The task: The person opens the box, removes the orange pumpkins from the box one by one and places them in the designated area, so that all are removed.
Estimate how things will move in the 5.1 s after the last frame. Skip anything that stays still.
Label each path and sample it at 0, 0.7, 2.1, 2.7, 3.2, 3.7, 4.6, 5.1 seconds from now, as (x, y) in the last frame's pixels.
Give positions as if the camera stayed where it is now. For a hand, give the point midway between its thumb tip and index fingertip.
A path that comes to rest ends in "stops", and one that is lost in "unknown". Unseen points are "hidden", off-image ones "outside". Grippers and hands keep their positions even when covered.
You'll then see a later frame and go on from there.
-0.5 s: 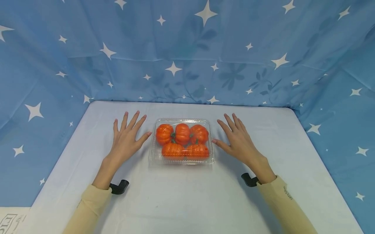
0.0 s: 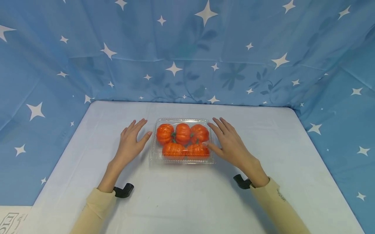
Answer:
left hand: (151, 127) (151, 132) (154, 138) (155, 138) stops
right hand: (210, 135) (192, 142) (158, 155) (158, 151) (158, 152) (159, 152) (166, 154) (173, 155)

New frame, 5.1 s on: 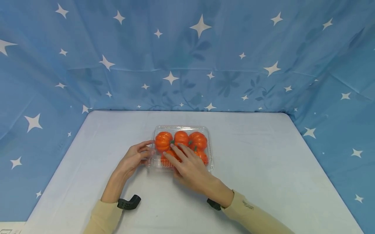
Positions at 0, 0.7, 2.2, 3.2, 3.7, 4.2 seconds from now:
right hand: (172, 162) (183, 161) (201, 158) (205, 158) (207, 158) (207, 156)

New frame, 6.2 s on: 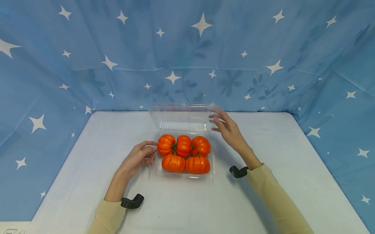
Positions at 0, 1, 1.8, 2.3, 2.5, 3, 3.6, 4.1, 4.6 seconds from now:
small orange pumpkin: (200, 146) (200, 146) (200, 146) (200, 146) (200, 146) (200, 146) (200, 146) (197, 153) (197, 153)
right hand: (215, 116) (212, 123) (210, 129) (212, 130) (214, 132) (213, 138) (204, 151) (202, 153) (201, 152)

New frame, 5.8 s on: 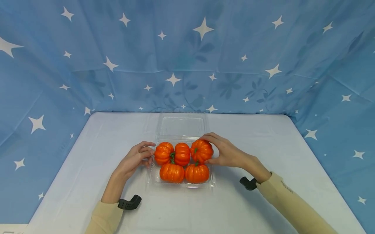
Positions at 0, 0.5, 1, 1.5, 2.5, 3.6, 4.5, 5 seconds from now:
small orange pumpkin: (202, 151) (201, 149) (204, 143) (209, 138) (220, 130) stops
right hand: (205, 151) (207, 150) (210, 144) (215, 138) (227, 130) (227, 129) (228, 127) (231, 128)

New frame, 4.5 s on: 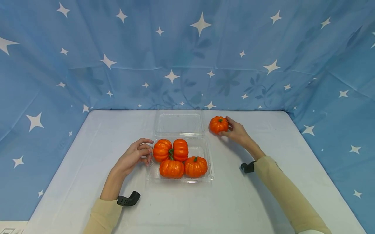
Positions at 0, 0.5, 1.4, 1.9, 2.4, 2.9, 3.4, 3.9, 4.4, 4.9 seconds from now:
right hand: (226, 124) (230, 124) (224, 131) (213, 142) (205, 152) (198, 160) (197, 166) (198, 167) (198, 166) (200, 161)

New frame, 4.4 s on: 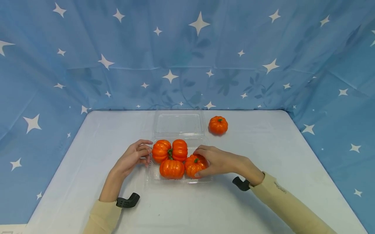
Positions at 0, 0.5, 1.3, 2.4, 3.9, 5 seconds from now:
small orange pumpkin: (196, 166) (198, 161) (204, 149) (227, 135) (239, 127) (237, 127)
right hand: (197, 167) (200, 161) (207, 150) (231, 135) (243, 126) (241, 122)

